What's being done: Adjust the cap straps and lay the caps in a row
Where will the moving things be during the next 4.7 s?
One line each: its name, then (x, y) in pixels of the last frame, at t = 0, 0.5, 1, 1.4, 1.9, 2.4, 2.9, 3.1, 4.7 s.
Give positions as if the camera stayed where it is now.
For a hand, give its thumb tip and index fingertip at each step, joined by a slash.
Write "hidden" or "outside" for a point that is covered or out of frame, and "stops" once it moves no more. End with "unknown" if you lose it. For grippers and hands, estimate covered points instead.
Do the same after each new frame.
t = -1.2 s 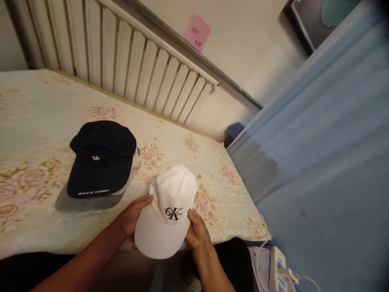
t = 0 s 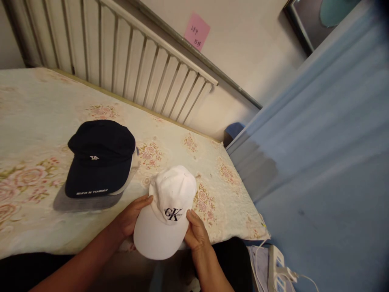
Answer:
white CK baseball cap: (168, 209) (168, 209) (168, 209) (168, 209) (171, 209) (171, 199) (169, 190) (180, 183) (203, 163)
right hand: (187, 211)/(183, 205) (187, 211)/(183, 205) (187, 211)/(183, 204) (187, 211)/(183, 205) (191, 209)/(187, 202) (191, 214)/(186, 204) (183, 223)/(181, 214) (189, 214)/(189, 205) (208, 179)/(208, 176)

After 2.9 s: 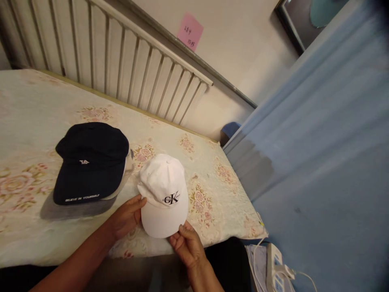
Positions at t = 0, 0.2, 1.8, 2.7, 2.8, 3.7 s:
white CK baseball cap: (163, 194) (174, 186) (199, 164) (199, 165) stops
left hand: (149, 198)/(157, 192) (150, 198)/(156, 199) (150, 199)/(154, 200) stops
right hand: (179, 226)/(177, 217) (186, 216)/(186, 208) (205, 180)/(205, 177) stops

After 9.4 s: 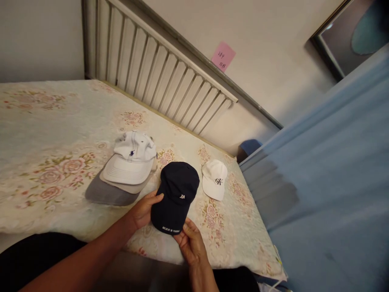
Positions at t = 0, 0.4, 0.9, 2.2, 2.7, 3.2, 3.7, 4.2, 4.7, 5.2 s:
navy cap with lettered brim: (176, 196) (176, 201) (175, 205) (173, 219) (174, 224) stops
left hand: (166, 196)/(172, 187) (168, 202)/(175, 190) (168, 199)/(175, 193) (169, 205)/(176, 199) (165, 203)/(174, 199) (168, 204)/(176, 204) stops
right hand: (184, 224)/(182, 215) (185, 216)/(194, 203) (185, 213)/(188, 203) (193, 219)/(192, 211) (192, 222)/(192, 212) (192, 222)/(190, 215) stops

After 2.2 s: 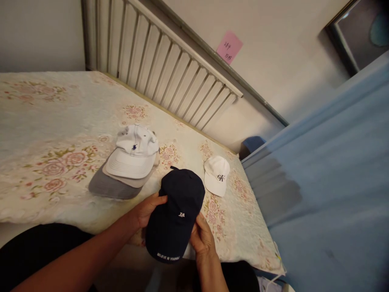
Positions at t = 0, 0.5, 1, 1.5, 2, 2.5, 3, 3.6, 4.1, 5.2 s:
left hand: (171, 199)/(179, 194) (168, 198)/(176, 193) (171, 198)/(178, 198) (171, 199)/(179, 197) (171, 199)/(178, 198) (172, 199)/(179, 199) (172, 199)/(180, 200) (172, 208)/(179, 199) stops

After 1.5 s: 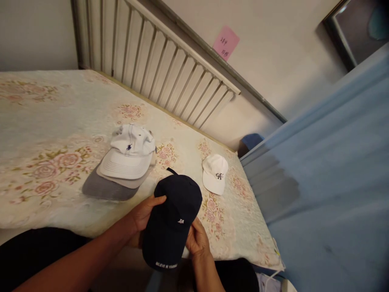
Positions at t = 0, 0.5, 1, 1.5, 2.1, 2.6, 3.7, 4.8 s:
left hand: (168, 199)/(176, 197) (167, 199)/(175, 198) (169, 199)/(175, 199) (168, 200)/(177, 200) (168, 208)/(176, 199) stops

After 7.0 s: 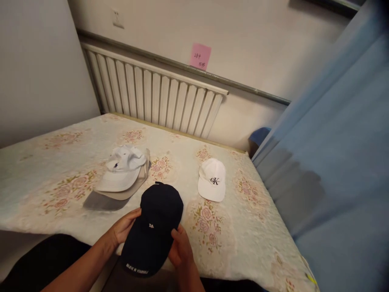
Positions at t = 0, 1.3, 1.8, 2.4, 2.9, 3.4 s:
navy cap with lettered brim: (154, 227) (152, 228) (151, 230) (156, 223) (156, 220) (156, 217)
right hand: (172, 231)/(170, 214) (169, 231)/(168, 215) (167, 232)/(167, 217) (177, 221)/(170, 217) (165, 227)/(166, 215) (169, 220)/(169, 215)

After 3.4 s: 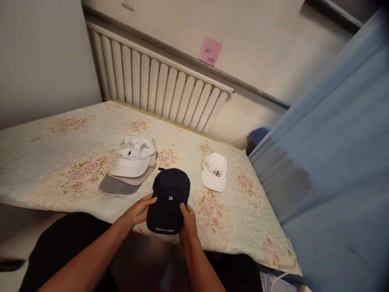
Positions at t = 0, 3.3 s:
left hand: (159, 200)/(165, 192) (169, 198)/(159, 192)

